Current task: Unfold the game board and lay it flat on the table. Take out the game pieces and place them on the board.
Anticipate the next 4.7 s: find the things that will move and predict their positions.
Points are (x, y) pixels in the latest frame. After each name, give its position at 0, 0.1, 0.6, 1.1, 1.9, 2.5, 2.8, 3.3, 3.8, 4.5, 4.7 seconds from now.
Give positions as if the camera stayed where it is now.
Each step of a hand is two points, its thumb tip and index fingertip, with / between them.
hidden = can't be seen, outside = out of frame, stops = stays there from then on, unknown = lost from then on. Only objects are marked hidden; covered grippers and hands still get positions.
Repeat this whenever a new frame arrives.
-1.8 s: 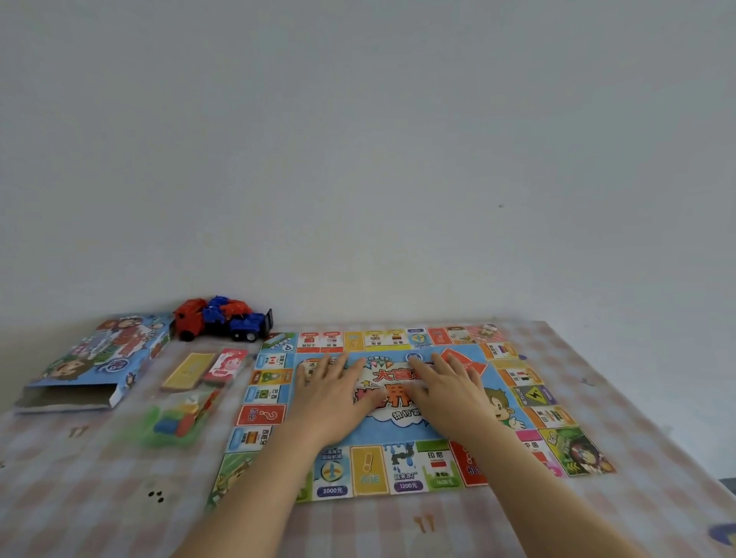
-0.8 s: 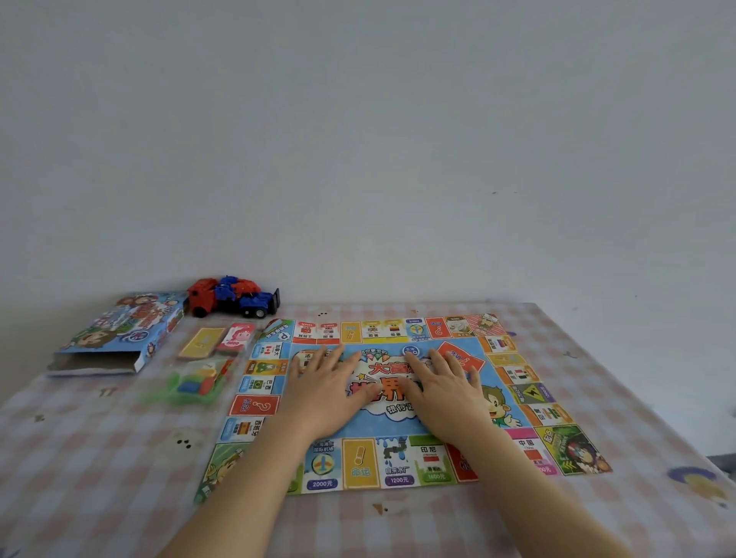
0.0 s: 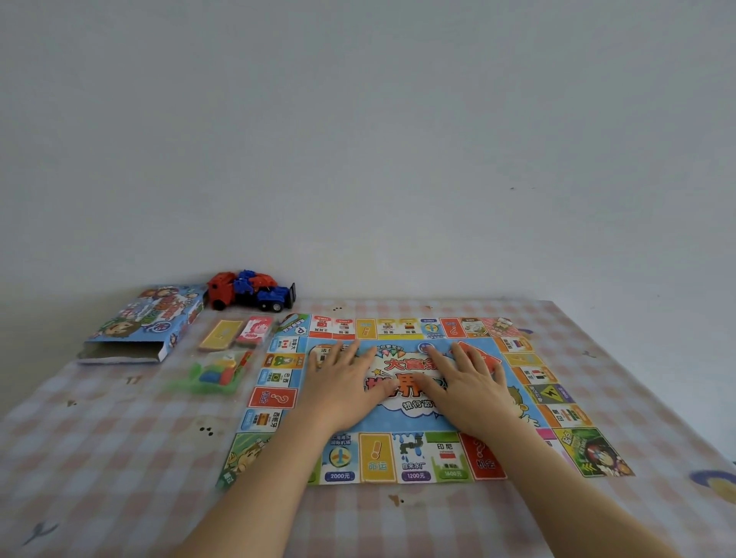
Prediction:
clear plastic tray with cards and houses: (225, 353) (225, 353) (225, 353) (192, 355) (205, 332) (318, 357) (328, 350) (325, 352) (309, 356) stops
small clear plastic bag: (217, 370) (217, 370) (217, 370) (217, 370) (217, 370) (217, 370) (217, 370) (322, 367) (314, 371) (306, 368) (309, 376)
red game piece: (227, 376) (227, 376) (227, 376) (227, 376) (227, 376) (227, 376) (227, 376) hidden hidden (310, 381) hidden
left hand: (397, 378)/(376, 340) (392, 367)/(369, 331) (276, 331)/(265, 310) (206, 349)/(201, 324) (208, 318)/(203, 304) (310, 336)/(310, 315) (327, 334)/(325, 333) (322, 355)/(328, 337) (321, 352)/(310, 339) (296, 356)/(310, 337) (321, 345)/(306, 332)
right hand: (414, 371)/(430, 340) (414, 365)/(427, 335) (312, 343)/(309, 330) (242, 359)/(250, 325) (267, 340)/(267, 306) (360, 349)/(359, 340) (370, 345)/(363, 346) (360, 357)/(351, 356) (363, 358)/(352, 357) (347, 364)/(344, 362) (346, 364)/(342, 362)

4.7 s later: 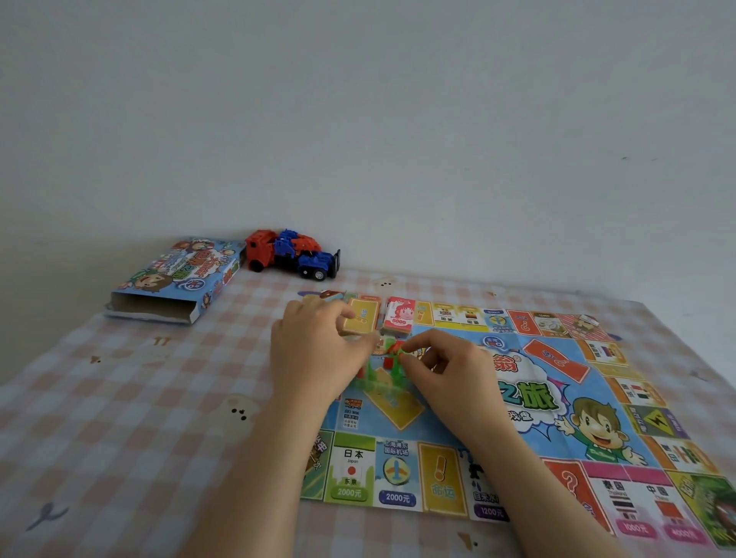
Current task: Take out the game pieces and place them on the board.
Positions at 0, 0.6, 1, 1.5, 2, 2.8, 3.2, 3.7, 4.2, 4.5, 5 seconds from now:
small clear plastic bag: (363, 366) (351, 313) (336, 310) (335, 308) (348, 301) (445, 280) (462, 328) (485, 327) (497, 314) (486, 322) (477, 305)
white die: (370, 343) (370, 343) (370, 343) (391, 330) (407, 320) (479, 361) (486, 358) stops
green game piece: hidden hidden (339, 315) hidden hidden hidden (460, 347) (482, 345) (487, 328) hidden hidden
yellow game piece: hidden hidden (340, 304) hidden hidden hidden (463, 337) (488, 335) (495, 328) hidden hidden
blue game piece: hidden hidden (339, 325) (338, 328) hidden hidden (456, 355) (475, 354) hidden hidden hidden
left hand: (375, 327)/(358, 309) (346, 309)/(352, 297) (319, 289)/(327, 281) (318, 289)/(328, 279) (341, 288)/(347, 279) (436, 268)/(452, 260) (459, 309)/(461, 290) (477, 328)/(476, 316) (457, 302)/(458, 296) (505, 312)/(494, 312) (479, 315)/(485, 303)
right hand: (403, 353)/(398, 351) (409, 349)/(402, 349) (391, 332)/(371, 324) (354, 343)/(341, 332) (418, 333)/(413, 324) (475, 366)/(471, 353) (493, 320)/(485, 315) (515, 320)/(511, 326) (512, 323)/(508, 322) (494, 324)/(492, 310) (486, 326)/(491, 301)

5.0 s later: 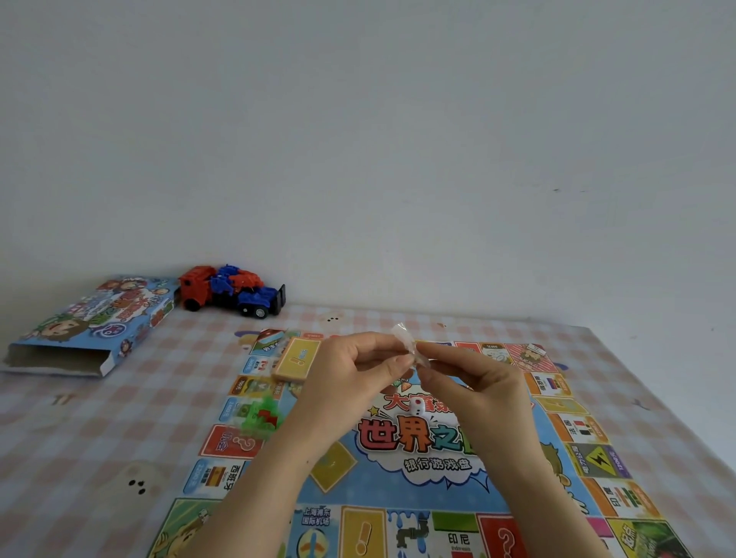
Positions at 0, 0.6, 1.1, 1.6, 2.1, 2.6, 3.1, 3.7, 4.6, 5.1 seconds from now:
small clear plastic bag: (408, 347) (408, 348) (405, 349) (404, 358) (416, 366) (426, 366) (438, 365) (434, 371) (426, 412) (433, 390)
red game piece: hidden hidden hidden hidden hidden hidden (417, 365) (411, 358) (439, 430) (439, 414)
green game piece: hidden hidden hidden hidden hidden hidden (428, 384) (410, 379) (423, 434) (421, 413)
yellow game piece: hidden hidden hidden hidden hidden hidden (438, 376) (423, 378) (425, 445) (421, 445)
blue game piece: hidden hidden hidden hidden hidden hidden (419, 392) (396, 382) (423, 422) (427, 404)
left hand: (410, 359)/(417, 344) (409, 353)/(418, 343) (403, 351)/(415, 347) (401, 349)/(409, 347) (412, 366)/(420, 375) (415, 366)/(419, 376) (420, 365)/(421, 353) (402, 359)/(408, 353) (432, 375)/(433, 362) (439, 361)/(437, 344)
right hand: (416, 370)/(417, 344) (416, 371)/(416, 345) (414, 375)/(408, 347) (403, 372)/(404, 354) (428, 364)/(419, 368) (449, 361)/(439, 354) (460, 358)/(477, 356) (450, 365)/(444, 378) (451, 355)/(445, 385) (448, 372)/(447, 374)

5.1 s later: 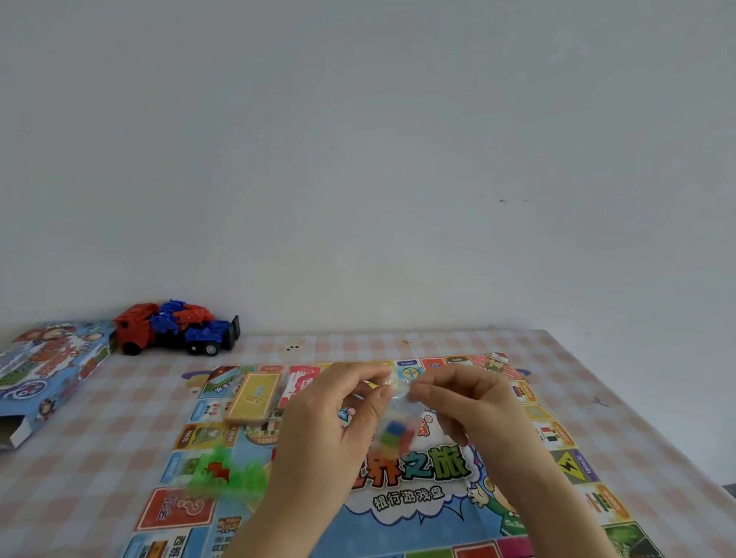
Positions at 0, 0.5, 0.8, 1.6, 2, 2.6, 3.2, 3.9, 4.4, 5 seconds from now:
small clear plastic bag: (399, 414) (407, 402) (404, 404) (360, 351) (208, 311) (51, 360) (30, 365) stops
white die: (381, 434) (381, 434) (381, 434) (381, 434) hidden hidden hidden hidden hidden (431, 457)
red game piece: (407, 439) (426, 463) stops
green game piece: (389, 441) (408, 468) stops
blue game piece: (394, 429) (405, 446) stops
left hand: (399, 386)/(396, 367) (403, 398)/(402, 364) (396, 410)/(403, 383) (351, 361)/(352, 312) (176, 319)/(187, 271) outside/(26, 332) (108, 348)/(121, 317) (376, 389)/(386, 354) (394, 439)/(408, 404) (398, 444)/(415, 417)
right hand: (411, 395)/(411, 396) (425, 379)/(423, 382) (415, 377)/(415, 382) (377, 329)/(375, 300) (217, 310)/(198, 283) (42, 365)/(29, 332) (128, 354)/(111, 343) (416, 399)/(382, 384) (415, 450)/(401, 431) (439, 437)/(429, 425)

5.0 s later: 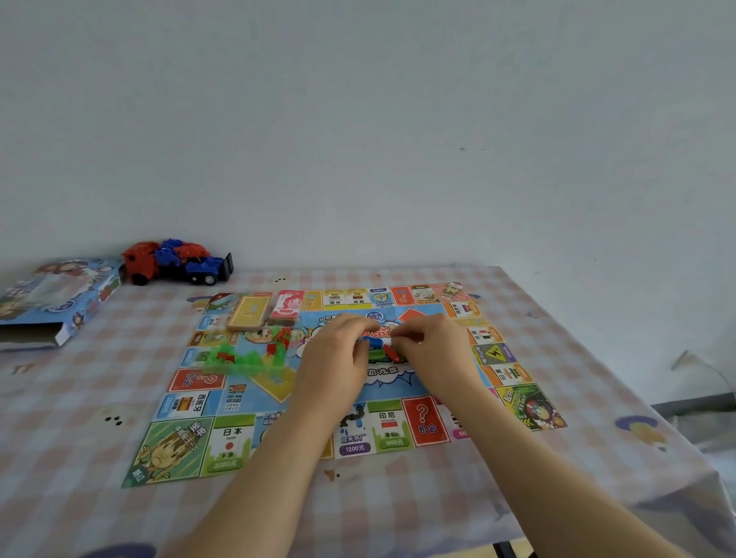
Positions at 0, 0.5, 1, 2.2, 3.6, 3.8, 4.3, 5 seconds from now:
red game piece: (391, 354) (391, 354) hidden (464, 355) (531, 396) stops
green game piece: (376, 356) (376, 356) (376, 356) (376, 356) (376, 356) (370, 347) (382, 336) (408, 352)
left hand: (363, 335)/(378, 317) (356, 330)/(370, 312) (352, 329)/(369, 316) (442, 347)/(456, 331) (360, 337)/(373, 328) (359, 346)/(364, 339) (363, 343)/(366, 344) (397, 353)/(404, 342)
right hand: (396, 333)/(390, 327) (384, 340)/(382, 334) (386, 342)/(379, 343) (459, 355)/(461, 355) (394, 335)/(377, 331) (375, 344)/(364, 332) (384, 334)/(382, 333) (413, 352)/(409, 344)

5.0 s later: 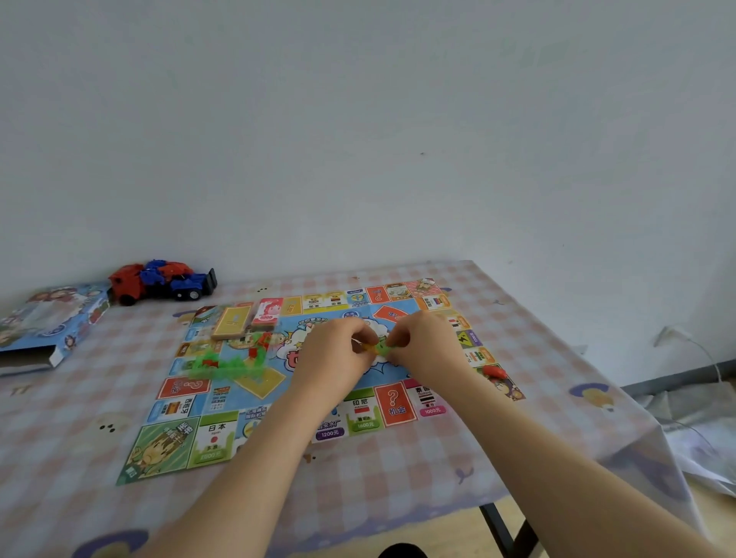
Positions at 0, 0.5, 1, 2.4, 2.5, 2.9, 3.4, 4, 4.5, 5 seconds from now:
green game piece: (383, 346) (488, 348) (497, 367) (489, 371) (493, 370) (484, 360) (490, 365) (496, 367) stops
yellow game piece: hidden (479, 371) (489, 386) hidden hidden (488, 382) (485, 380) (488, 380) (493, 383) (497, 385)
left hand: (371, 347)/(378, 337) (473, 365)/(484, 353) (493, 379)/(497, 366) (497, 385)/(492, 346) (493, 382)/(491, 345) (488, 379)/(488, 346) (478, 377)/(483, 342) (477, 370)/(479, 341) (398, 320)/(403, 304) (326, 330)/(335, 313)
right hand: (389, 345)/(385, 339) (490, 352)/(490, 346) (504, 354)/(495, 356) (498, 368)/(500, 364) (501, 382)/(494, 370) (497, 368)/(480, 353) (493, 390)/(481, 359) (492, 391)/(484, 360) (428, 331)/(414, 327) (350, 340)/(350, 339)

